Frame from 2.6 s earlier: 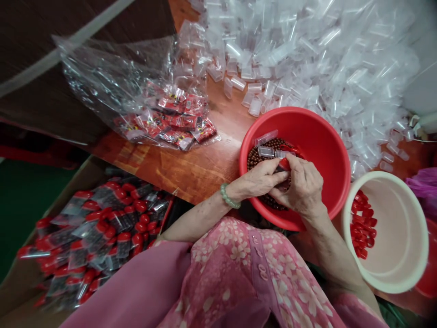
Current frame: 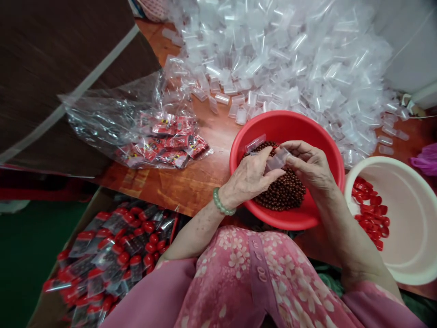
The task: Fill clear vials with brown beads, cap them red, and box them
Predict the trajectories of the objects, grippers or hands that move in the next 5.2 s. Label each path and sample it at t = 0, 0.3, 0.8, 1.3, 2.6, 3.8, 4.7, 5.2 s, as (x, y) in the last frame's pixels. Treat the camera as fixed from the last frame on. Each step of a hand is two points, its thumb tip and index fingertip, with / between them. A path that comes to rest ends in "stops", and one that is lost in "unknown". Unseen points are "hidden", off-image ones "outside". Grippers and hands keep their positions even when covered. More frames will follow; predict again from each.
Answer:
clear plastic vial: (281, 158) (284, 168) (281, 194) (284, 180) (268, 181) (262, 172) (266, 169) (259, 162)
clear plastic vial: (274, 162) (276, 171) (271, 194) (273, 157) (277, 155) stops
red vial cap: hidden hidden hidden hidden hidden hidden (287, 147) (289, 175)
left hand: (283, 172)/(277, 149) (282, 180)/(281, 162) (269, 199)/(269, 192) (271, 162)/(276, 151) (263, 182)/(270, 157) (269, 183)/(272, 176) (267, 180)/(270, 174) (265, 175)/(267, 166)
right hand: (284, 159)/(281, 147) (286, 170)/(280, 157) (287, 194)/(290, 190) (287, 182)/(281, 175) (269, 191)/(260, 178) (287, 173)/(286, 168) (288, 150)/(288, 149) (288, 181)/(284, 177)

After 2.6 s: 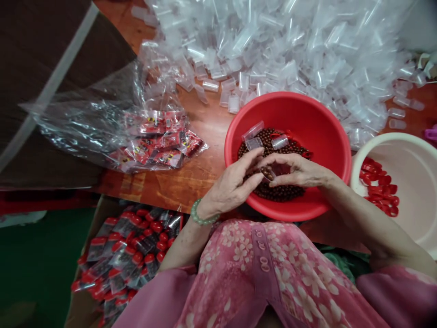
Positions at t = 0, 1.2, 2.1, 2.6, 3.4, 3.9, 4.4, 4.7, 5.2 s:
clear plastic vial: (268, 172) (265, 169) (267, 167) (257, 161) (251, 168) (259, 171) (258, 171) (257, 168) (254, 167)
red vial cap: hidden hidden (286, 133) (290, 166) (269, 165) (282, 160) (264, 165) (262, 157) (258, 156)
left hand: (262, 176)/(268, 148) (268, 176)/(271, 168) (266, 173)/(269, 166) (264, 168)/(265, 158) (268, 175)/(256, 164) (271, 180)/(271, 169) (270, 180)/(272, 171) (271, 175)/(267, 170) (271, 179)/(267, 170)
right hand: (269, 186)/(258, 172) (287, 164)/(287, 158) (287, 137)/(288, 135) (288, 172)/(284, 167) (272, 169)/(269, 161) (285, 165)/(285, 148) (270, 173)/(265, 162) (254, 181)/(258, 150) (252, 175)/(257, 146)

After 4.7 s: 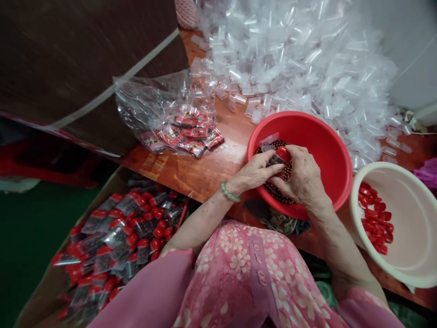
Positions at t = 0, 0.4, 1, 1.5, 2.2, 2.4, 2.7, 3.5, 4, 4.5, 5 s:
clear plastic vial: (277, 161) (275, 160) (275, 159) (276, 160) (279, 166) (279, 167) (274, 171) (243, 177) hidden hidden hidden
clear plastic vial: (287, 153) (287, 153) (287, 153) (287, 153) (287, 153) (287, 153) (287, 153) (287, 153) (288, 152) (277, 170) (272, 177)
red vial cap: (283, 153) (279, 151) (279, 150) (279, 149) (285, 153) (285, 155) (278, 159) (253, 173) hidden hidden hidden
red plastic basin: (300, 165) (300, 165) (300, 165) (300, 165) (300, 165) (300, 165) (300, 165) (300, 165) (300, 165) (289, 167) (277, 170)
left hand: (290, 167)/(284, 166) (291, 166)/(284, 165) (291, 164)/(284, 161) (291, 155)/(285, 157) (295, 191)/(289, 141) (301, 189)/(289, 148) (297, 180)/(285, 154) (254, 183)/(252, 161) (145, 219)/(138, 214) unknown
right hand: (270, 174)/(281, 146) (269, 169)/(281, 143) (268, 168)/(277, 145) (268, 168)/(276, 142) (270, 175)/(280, 147) (271, 178)/(278, 150) (269, 180)/(275, 153) (265, 192)/(260, 159) (287, 158)/(284, 152) (275, 176)/(277, 171) (271, 174)/(274, 175)

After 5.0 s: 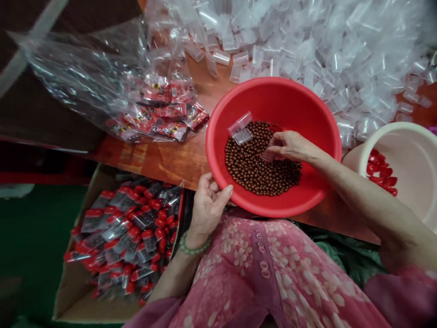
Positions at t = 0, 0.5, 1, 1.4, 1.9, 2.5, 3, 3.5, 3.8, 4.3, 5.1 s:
clear plastic vial: (268, 155) (266, 174) (257, 180) (262, 173) (259, 168) (245, 152) (247, 158) (252, 167) (254, 168) (253, 164) (244, 152)
red vial cap: hidden hidden hidden hidden hidden (285, 133) (264, 141) (270, 150) (273, 153) (282, 149) (270, 156)
left hand: (235, 185)/(221, 176) (236, 195)/(217, 171) (239, 192)/(217, 165) (256, 186)/(263, 164) (261, 174)/(262, 164) (260, 163)/(254, 148) (263, 174)/(259, 152) (267, 185)/(261, 167) (268, 185)/(264, 168) (269, 179)/(266, 162) (264, 155)/(256, 149)
right hand: (267, 152)/(271, 152) (256, 174)/(260, 170) (249, 176)/(257, 176) (252, 172)/(258, 173) (251, 172)/(253, 181) (288, 141)/(285, 140) (261, 142)/(251, 144) (259, 176)/(262, 159) (262, 177)/(266, 164) (264, 171)/(270, 156) (263, 166)/(266, 149)

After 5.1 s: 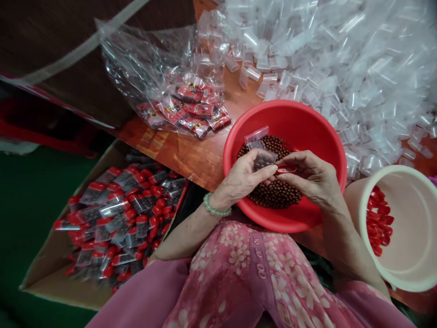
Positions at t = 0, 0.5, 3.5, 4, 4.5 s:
clear plastic vial: (264, 161) (265, 161) (263, 167) (264, 169) (264, 170)
left hand: (282, 168)/(274, 161) (281, 171)/(274, 162) (273, 175)/(270, 164) (278, 175)/(272, 165) (274, 176)/(271, 167)
right hand: (278, 178)/(283, 163) (287, 164)/(282, 157) unknown

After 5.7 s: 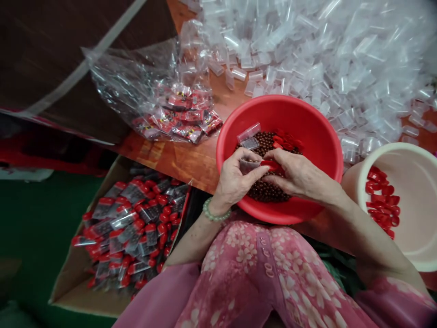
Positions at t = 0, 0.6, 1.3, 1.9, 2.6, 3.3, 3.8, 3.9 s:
clear plastic vial: (249, 166) (246, 163) (257, 165) (260, 170) (256, 167) (255, 164) (256, 168) (255, 168)
red vial cap: (270, 166) (271, 165) (284, 155) (264, 162) (258, 157) stops
left hand: (270, 166)/(258, 162) (268, 166)/(258, 161) (268, 170)/(267, 166) (274, 178)/(272, 173) (276, 171)/(269, 174) (271, 162)/(270, 166) (269, 165)/(264, 172) (269, 164)/(264, 170)
right hand: (264, 176)/(262, 168) (275, 175)/(272, 165) (283, 156)/(279, 147) (267, 168)/(252, 154) (248, 189)/(254, 141) (251, 179)/(254, 139) (249, 179)/(254, 148) (249, 177)/(254, 148)

